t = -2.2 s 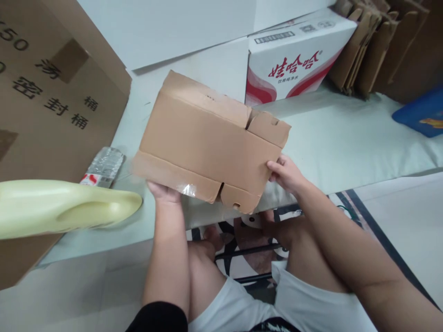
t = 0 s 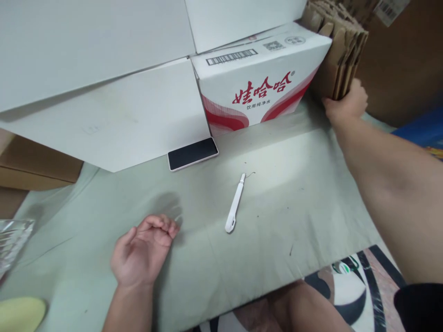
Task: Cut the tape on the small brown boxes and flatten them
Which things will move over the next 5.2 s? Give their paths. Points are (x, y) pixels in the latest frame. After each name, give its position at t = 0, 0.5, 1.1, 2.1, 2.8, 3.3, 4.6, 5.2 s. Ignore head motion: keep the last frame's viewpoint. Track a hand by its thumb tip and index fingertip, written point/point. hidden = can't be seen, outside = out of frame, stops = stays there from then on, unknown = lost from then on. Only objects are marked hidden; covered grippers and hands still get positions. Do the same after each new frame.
small brown cardboard box: (353, 60) (373, 53) hidden hidden hidden hidden hidden hidden
small brown cardboard box: (31, 161) (31, 161) (31, 161) outside (83, 304) outside (140, 270) (124, 226)
stack of flattened brown boxes: (336, 51) (348, 47) (358, 41) (352, 82) stops
left hand: (133, 227)/(157, 228) (112, 242)/(145, 239) (58, 274)/(102, 265) outside outside outside (24, 319)/(29, 260) (45, 277)/(126, 258)
right hand: (319, 105)/(345, 88) (324, 105)/(338, 92) (349, 87)/(396, 41) outside outside outside outside/(138, 326) outside

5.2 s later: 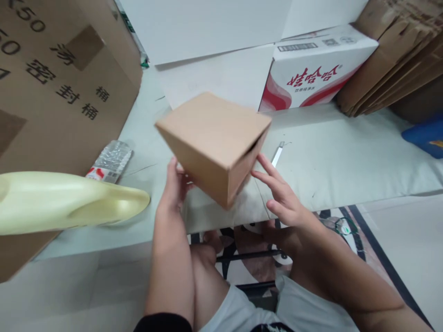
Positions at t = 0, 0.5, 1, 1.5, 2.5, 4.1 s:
small brown cardboard box: (215, 146) (241, 168) (242, 181) (243, 179) (245, 176) (229, 168)
white utility knife: (278, 155) (278, 155) (278, 155) (274, 171) (305, 230) (302, 170)
left hand: (185, 155)/(209, 168) (221, 178)/(217, 193) (238, 192)/(232, 167) unknown
right hand: (265, 204)/(250, 174) (264, 193)/(254, 177) (274, 174)/(268, 162) (281, 179)/(277, 166) (305, 238)/(297, 243) (261, 210)/(250, 182)

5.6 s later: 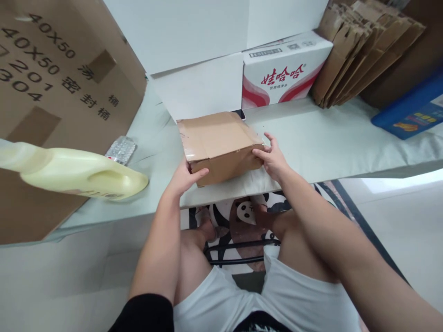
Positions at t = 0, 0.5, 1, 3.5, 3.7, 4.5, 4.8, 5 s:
small brown cardboard box: (220, 148) (220, 159) (218, 159) (366, 59) hidden hidden hidden hidden
small brown cardboard box: hidden hidden hidden (122, 48) (122, 48) (108, 103) (109, 105) hidden
stack of flattened brown boxes: (360, 53) (360, 53) (360, 53) (347, 49) (345, 44) hidden hidden hidden
right hand: (252, 151)/(262, 133) (269, 142)/(265, 141) (273, 137)/(277, 131) (345, 82)/(360, 66) (329, 82)/(330, 71) (123, 115)/(124, 116) (129, 119)/(130, 118) unknown

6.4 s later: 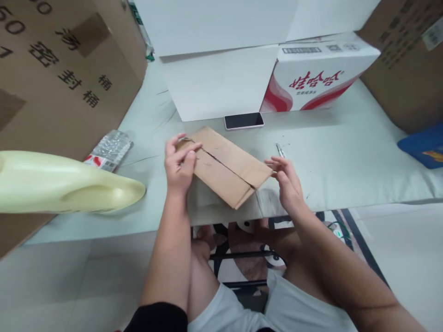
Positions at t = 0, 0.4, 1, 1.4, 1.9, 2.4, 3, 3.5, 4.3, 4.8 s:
small brown cardboard box: (227, 168) (241, 147) (252, 164) (250, 168) (245, 171) (251, 168) (256, 162) (255, 164) (261, 163) (268, 158)
white utility knife: (281, 152) (281, 152) (281, 152) (286, 155) (292, 159) (312, 179) (324, 201) (323, 214) (378, 268) (400, 247)
left hand: (194, 148)/(199, 146) (192, 147)/(212, 163) (220, 158)/(220, 144) (231, 164)/(235, 158) (224, 165)/(231, 158) (234, 164)/(240, 157) (235, 161)/(242, 155) (237, 162)/(243, 154) (242, 159)/(243, 153) (244, 156)/(243, 150)
right hand: (277, 171)/(265, 159) (263, 209)/(262, 170) (261, 186)/(254, 174) (283, 172)/(271, 162) (293, 168)/(291, 163) (307, 212)/(308, 172) (310, 194)/(300, 196) (301, 203)/(289, 194) (400, 281)/(378, 261) unknown

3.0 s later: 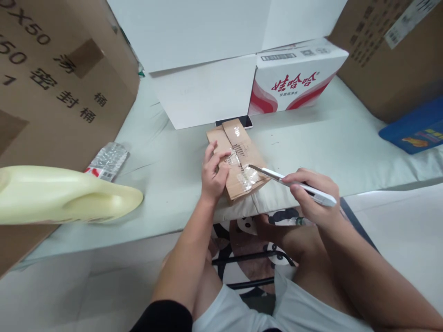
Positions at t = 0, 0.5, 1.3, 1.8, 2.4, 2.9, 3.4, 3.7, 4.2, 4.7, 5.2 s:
small brown cardboard box: (237, 159) (239, 160) (241, 158) (241, 156) (242, 156) (225, 153) (230, 145) (238, 147) (249, 147) (244, 149) (248, 160)
white utility knife: (294, 185) (291, 195) (335, 236) (349, 215) (368, 189) (299, 162) (313, 179) stops
left hand: (224, 162)/(230, 156) (226, 162)/(231, 155) (230, 158)/(231, 153) (232, 156)/(231, 150) (230, 158)/(231, 152) (207, 157)/(208, 150) (220, 174)/(207, 144) (224, 176)/(206, 142) (218, 164)/(222, 160) (226, 173)/(218, 151) (208, 166)/(214, 166)
right hand: (289, 184)/(281, 186) (282, 192)/(271, 185) (359, 246)/(337, 230) unknown

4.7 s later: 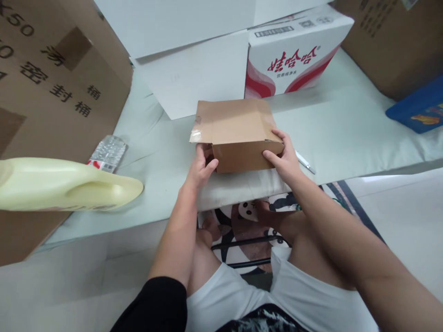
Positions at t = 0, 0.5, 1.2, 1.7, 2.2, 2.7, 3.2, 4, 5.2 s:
small brown cardboard box: (237, 136) (241, 147) (215, 149) (242, 144) (244, 173) (244, 169) (243, 173) (248, 176) outside
left hand: (219, 160)/(211, 139) (200, 154)/(206, 154) (175, 139)/(188, 142) (147, 141)/(164, 130) (196, 161)/(201, 150) (198, 150)/(197, 139) (181, 150)/(193, 157) (202, 166)/(208, 154) (173, 143)/(174, 145)
right hand: (264, 152)/(270, 129) (283, 140)/(276, 137) (287, 136)/(288, 133) (299, 139)/(284, 140) (295, 142)/(283, 150) (294, 141)/(284, 151) (290, 154)/(285, 152) (294, 155)/(289, 150) (404, 148)/(400, 152)

